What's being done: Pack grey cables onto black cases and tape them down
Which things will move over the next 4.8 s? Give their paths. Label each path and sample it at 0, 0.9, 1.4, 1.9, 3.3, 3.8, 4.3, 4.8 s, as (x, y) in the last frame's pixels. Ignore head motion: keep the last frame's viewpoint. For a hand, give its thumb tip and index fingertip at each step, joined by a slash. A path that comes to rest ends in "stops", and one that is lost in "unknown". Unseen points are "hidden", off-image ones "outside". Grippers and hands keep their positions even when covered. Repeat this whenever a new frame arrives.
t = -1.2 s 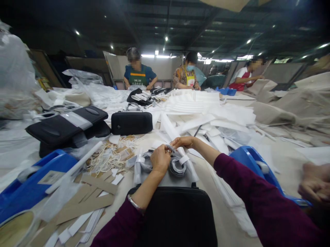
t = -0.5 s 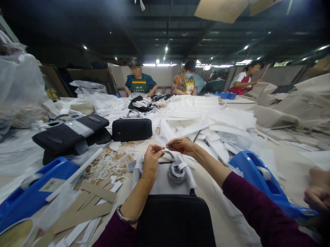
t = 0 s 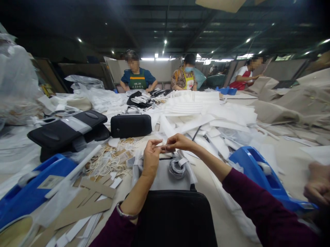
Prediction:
black case with coiled grey straps: (173, 218) (173, 218) (173, 211) (172, 210) (171, 218) stops
left hand: (161, 147)/(160, 142) (170, 155)/(172, 156) (191, 203)/(176, 195) (177, 218)/(174, 206) (168, 161)/(169, 161) (166, 160)/(168, 161) (166, 160)/(168, 161) (167, 159)/(171, 160)
right hand: (167, 148)/(169, 148) (189, 148)/(192, 142) unknown

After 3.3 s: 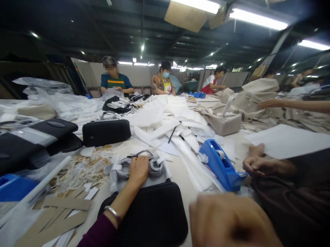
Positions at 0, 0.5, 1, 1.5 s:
right hand: (195, 178)/(191, 193) (180, 141)/(182, 142) (181, 140)/(181, 141) (197, 178)/(191, 171)

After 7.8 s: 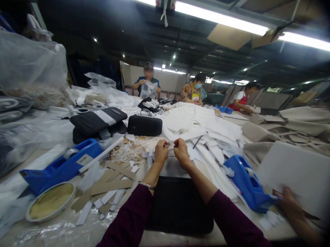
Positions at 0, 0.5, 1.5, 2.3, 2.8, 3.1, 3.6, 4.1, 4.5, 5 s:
translucent white wrapping strip: (171, 145) (170, 144) (175, 194) (174, 189) (174, 201) (174, 208) (175, 205) (175, 203) (176, 195) (175, 192)
left hand: (168, 145)/(169, 146) (166, 146)/(167, 140) (171, 156)/(178, 157) (173, 172)/(184, 173) (176, 206)/(184, 195) (175, 210)/(185, 198) (176, 218)/(183, 198) (177, 214)/(183, 194) (167, 216)/(180, 208) (164, 209)/(175, 193)
right hand: (176, 148)/(172, 143) (169, 146)/(171, 147) (176, 189)/(168, 190) (169, 230)/(167, 211) outside/(188, 245) outside outside outside (183, 213)/(175, 216) (176, 185)/(174, 189)

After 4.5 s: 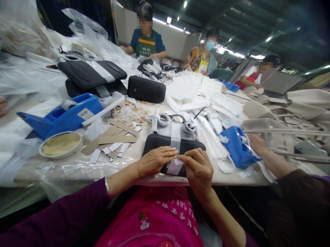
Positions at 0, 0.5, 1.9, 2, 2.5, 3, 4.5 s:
left hand: (168, 162)/(179, 158) (165, 158)/(176, 146) (170, 161)/(179, 154) (169, 161)/(179, 154) (171, 159)/(180, 154) (171, 160)/(180, 155) (171, 162)/(177, 154)
right hand: (185, 157)/(177, 159) (178, 141)/(175, 144) (265, 143)/(261, 145) (260, 146)/(256, 146) (269, 157)/(268, 155) (255, 165)/(254, 168) (172, 136)/(171, 129)

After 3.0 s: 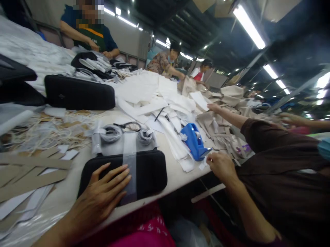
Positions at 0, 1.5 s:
translucent white wrapping strip: (129, 168) (127, 175)
right hand: (208, 160)/(208, 164) (125, 155)/(121, 147)

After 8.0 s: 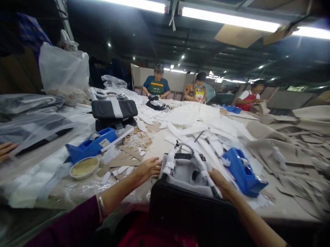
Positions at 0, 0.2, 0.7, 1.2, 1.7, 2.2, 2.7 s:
black case with white-wrapped handles: (191, 204) (188, 201) (181, 173) (183, 174) (182, 177) (176, 170) (170, 167)
left hand: (160, 161)/(161, 159) (159, 155)/(160, 150) (169, 142)/(173, 138) (163, 118)/(164, 111) (156, 150)/(157, 147) (159, 145)/(159, 146) (160, 160)/(155, 153)
right hand: (203, 169)/(201, 169) (198, 168)/(195, 167) (189, 153)/(188, 152) (190, 152)/(188, 149) (188, 154)/(189, 151) (188, 149)/(186, 147) (165, 159)/(164, 154)

